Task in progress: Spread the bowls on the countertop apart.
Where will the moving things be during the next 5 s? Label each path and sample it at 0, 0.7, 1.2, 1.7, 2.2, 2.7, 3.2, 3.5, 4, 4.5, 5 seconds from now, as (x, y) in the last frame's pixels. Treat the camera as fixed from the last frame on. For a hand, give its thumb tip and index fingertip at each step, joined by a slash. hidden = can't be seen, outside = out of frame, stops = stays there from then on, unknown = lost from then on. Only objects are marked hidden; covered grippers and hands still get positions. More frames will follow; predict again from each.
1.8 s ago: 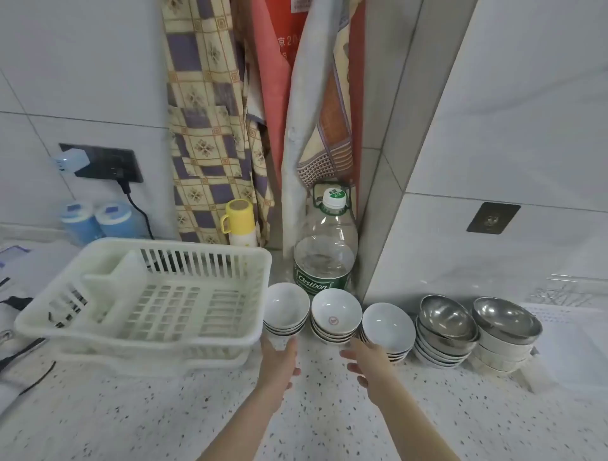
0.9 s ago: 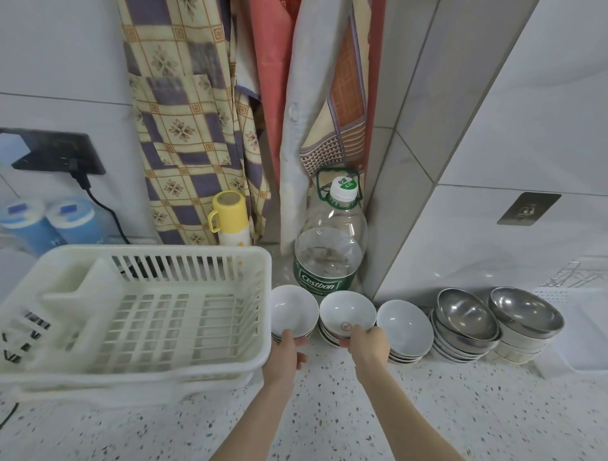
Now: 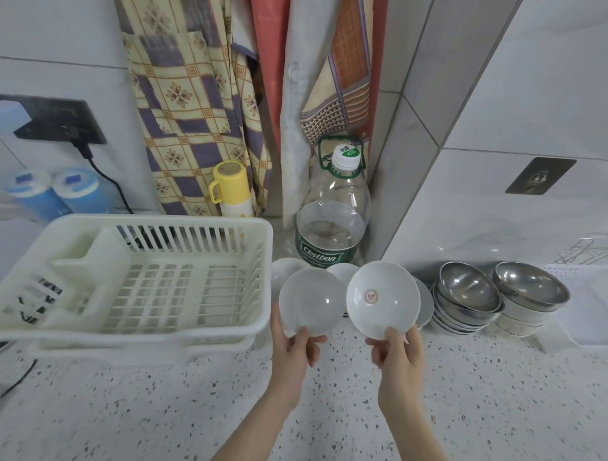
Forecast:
white ceramic bowl: (313, 301) (286, 356) (286, 352) (285, 352) (287, 351) stops
white bowl with red emblem: (383, 299) (366, 360) (357, 355) (352, 354) stops
white ceramic bowl: (342, 277) (342, 277) (342, 277) (342, 277) (342, 277) (342, 277) (342, 277) (342, 277) (347, 286) (348, 286) (358, 288)
left hand: (303, 325)/(282, 292) (272, 385)/(260, 348) (273, 379)/(262, 342) (277, 376)/(262, 344) (282, 373)/(263, 343) (285, 371)/(267, 342) (284, 362)/(261, 337) (296, 313)/(282, 310) (289, 297)/(285, 295) (286, 300)/(288, 297) (291, 300)/(292, 296)
right hand: (387, 332)/(381, 318) (379, 388)/(369, 378) (372, 384)/(364, 369) (366, 379)/(362, 362) (364, 376)/(359, 362) (364, 372)/(370, 353) (387, 360)/(389, 353) (366, 321)/(359, 325) (358, 305)/(350, 313) (360, 304)/(353, 309) (372, 309)/(364, 306)

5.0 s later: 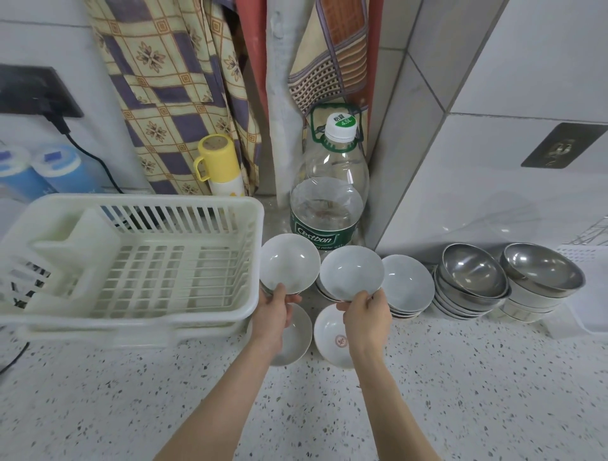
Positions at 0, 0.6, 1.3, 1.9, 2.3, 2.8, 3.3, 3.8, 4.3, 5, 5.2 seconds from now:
white ceramic bowl: (289, 263) (310, 300) (218, 443) (107, 402) (116, 379) (128, 369) stops
white ceramic bowl: (351, 273) (382, 302) (326, 413) (203, 395) (205, 378) (206, 372) stops
left hand: (282, 284)/(283, 280) (298, 322)/(285, 289) outside/(188, 440) (95, 433)/(83, 394) (103, 407)/(93, 369) (112, 391)/(103, 360) (113, 396)/(102, 369) (113, 394)/(101, 368) (92, 410)/(84, 396) (292, 301)/(289, 297) (294, 289)/(296, 294)
right hand: (367, 294)/(359, 290) (396, 335)/(383, 316) (354, 436)/(338, 423) (225, 420)/(227, 393) (223, 403)/(229, 379) (221, 398)/(229, 377) (221, 395)/(226, 378) (218, 395)/(221, 377) (247, 392)/(248, 384) (366, 315)/(356, 318) (364, 302)/(359, 319)

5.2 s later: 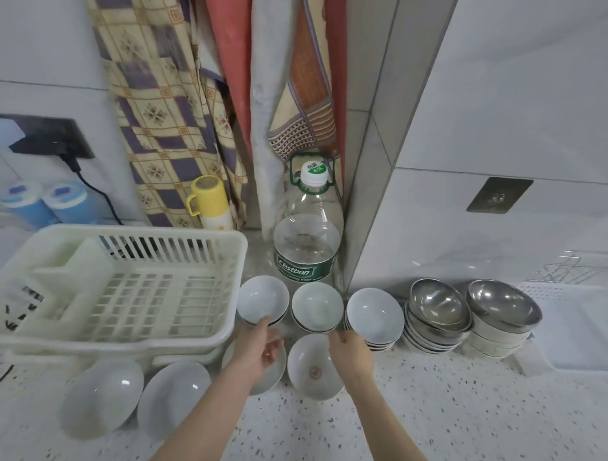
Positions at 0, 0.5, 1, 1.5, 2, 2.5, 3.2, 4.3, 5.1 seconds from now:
white ceramic bowl: (263, 298) (262, 300) (263, 297) (263, 294) (269, 293) (279, 319) (239, 451) (234, 438) (241, 443)
off-white ceramic bowl: (317, 306) (318, 305) (317, 306) (318, 306) (319, 307) (340, 337) (336, 445) (316, 452) (315, 447)
left hand: (271, 319)/(273, 324) (262, 320)/(262, 315) (259, 329)/(264, 307) (263, 317)/(257, 301) (268, 318)/(263, 301) (272, 349)/(272, 322) outside/(219, 436) outside/(221, 433) outside/(221, 439)
right hand: (336, 333)/(331, 350) (329, 317)/(327, 329) (326, 330)/(320, 333) (327, 326)/(323, 327) (332, 328)/(330, 325) (355, 362)/(349, 351) outside/(351, 455) outside/(340, 453) outside/(338, 458)

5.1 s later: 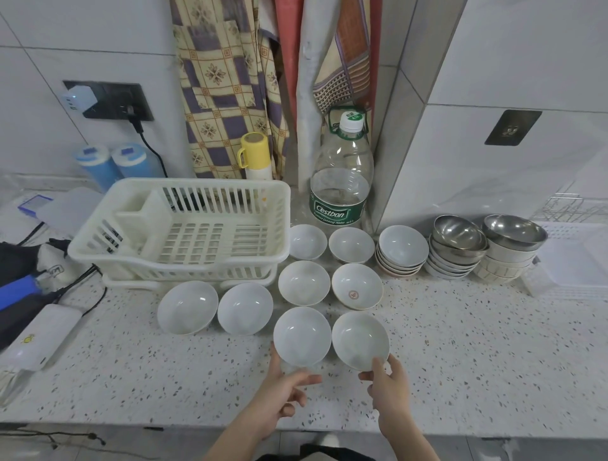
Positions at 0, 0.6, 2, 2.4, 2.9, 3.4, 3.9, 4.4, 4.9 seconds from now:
white bowl with red floral exterior: (403, 246) (403, 246) (403, 246) (403, 246) (404, 246) (386, 242) (377, 259) (370, 269) (350, 283)
white ceramic bowl: hidden hidden hidden hidden hidden (410, 248) (404, 249) (403, 250) (427, 280)
left hand: (314, 374)/(286, 335) (303, 365)/(285, 335) (383, 277)/(371, 271) (386, 249)/(365, 238) (380, 249)/(380, 235) (366, 257)/(363, 241) (354, 274)/(356, 257) (346, 283)/(346, 264) (327, 302)/(329, 286)
right hand: (377, 357)/(379, 349) (372, 360)/(386, 348) (457, 302)/(454, 288) (439, 282)/(432, 275) (430, 270)/(425, 267) (425, 261)/(418, 266) (416, 263)/(413, 266) (417, 265)/(410, 262) (441, 302)/(439, 282)

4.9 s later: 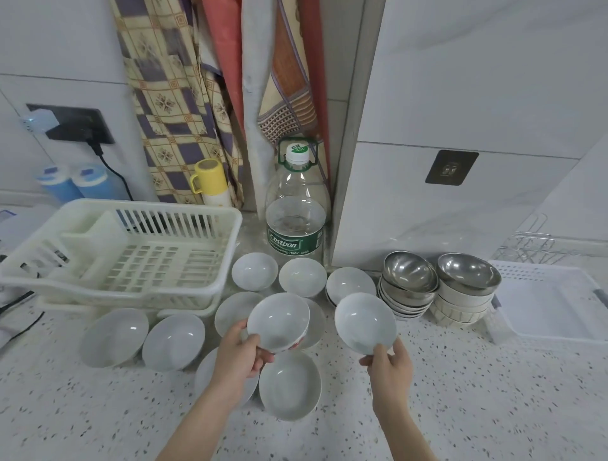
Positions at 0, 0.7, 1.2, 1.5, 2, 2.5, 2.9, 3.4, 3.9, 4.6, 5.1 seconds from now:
white bowl with red floral exterior: (278, 322) (275, 337) (270, 347) (275, 353) (326, 374) (297, 354) (303, 351) (357, 392) (358, 409) stops
white ceramic bowl: (366, 323) (362, 349) (358, 343) stops
left hand: (253, 341)/(260, 323) (251, 356)/(256, 337) (247, 366)/(248, 345) (250, 371)/(255, 346) (294, 381)/(306, 354) (274, 372)/(282, 357) (280, 367)/(286, 349) (325, 385)/(334, 364) (344, 413)/(341, 387) (350, 427)/(326, 369) (352, 424)/(328, 369)
right hand: (378, 349)/(381, 325) (375, 379)/(376, 356) (368, 374)/(373, 353) (365, 364)/(372, 357) (393, 396)/(391, 386) (372, 366)/(377, 356) (371, 369)/(374, 362) (387, 385)/(376, 390) (390, 422)/(372, 406) (389, 424)/(372, 399) (387, 416)/(373, 400)

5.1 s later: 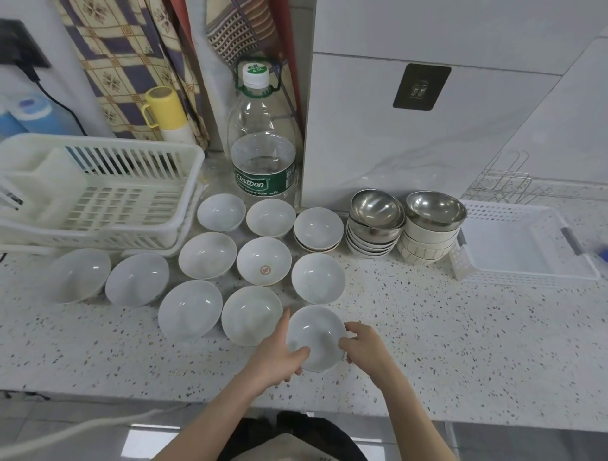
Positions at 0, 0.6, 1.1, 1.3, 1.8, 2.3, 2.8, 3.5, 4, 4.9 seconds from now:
white ceramic bowl: (318, 228) (318, 228) (318, 228) (319, 228) (318, 230) (317, 226) (297, 223) (277, 231) (299, 276) (324, 275)
stainless steel bowl: (377, 209) (377, 209) (377, 209) (377, 209) (377, 209) (377, 209) (377, 211) (385, 194) (406, 296) (375, 290)
left hand: (309, 348)/(291, 302) (281, 315)/(278, 295) (304, 232)/(291, 222) (307, 227)/(297, 213) (298, 233)/(299, 218) (296, 227)/(302, 211) (274, 236)/(278, 213) (259, 256)/(256, 232) (278, 297)/(280, 271) (312, 299)/(309, 275)
right hand: (343, 342)/(333, 328) (363, 323)/(365, 315) (394, 252)/(390, 249) (397, 237)/(391, 239) (399, 229)/(391, 248) (401, 220)/(403, 239) (401, 223)/(403, 235) (408, 213)/(412, 225) (425, 328)/(416, 344) (401, 306)/(400, 319)

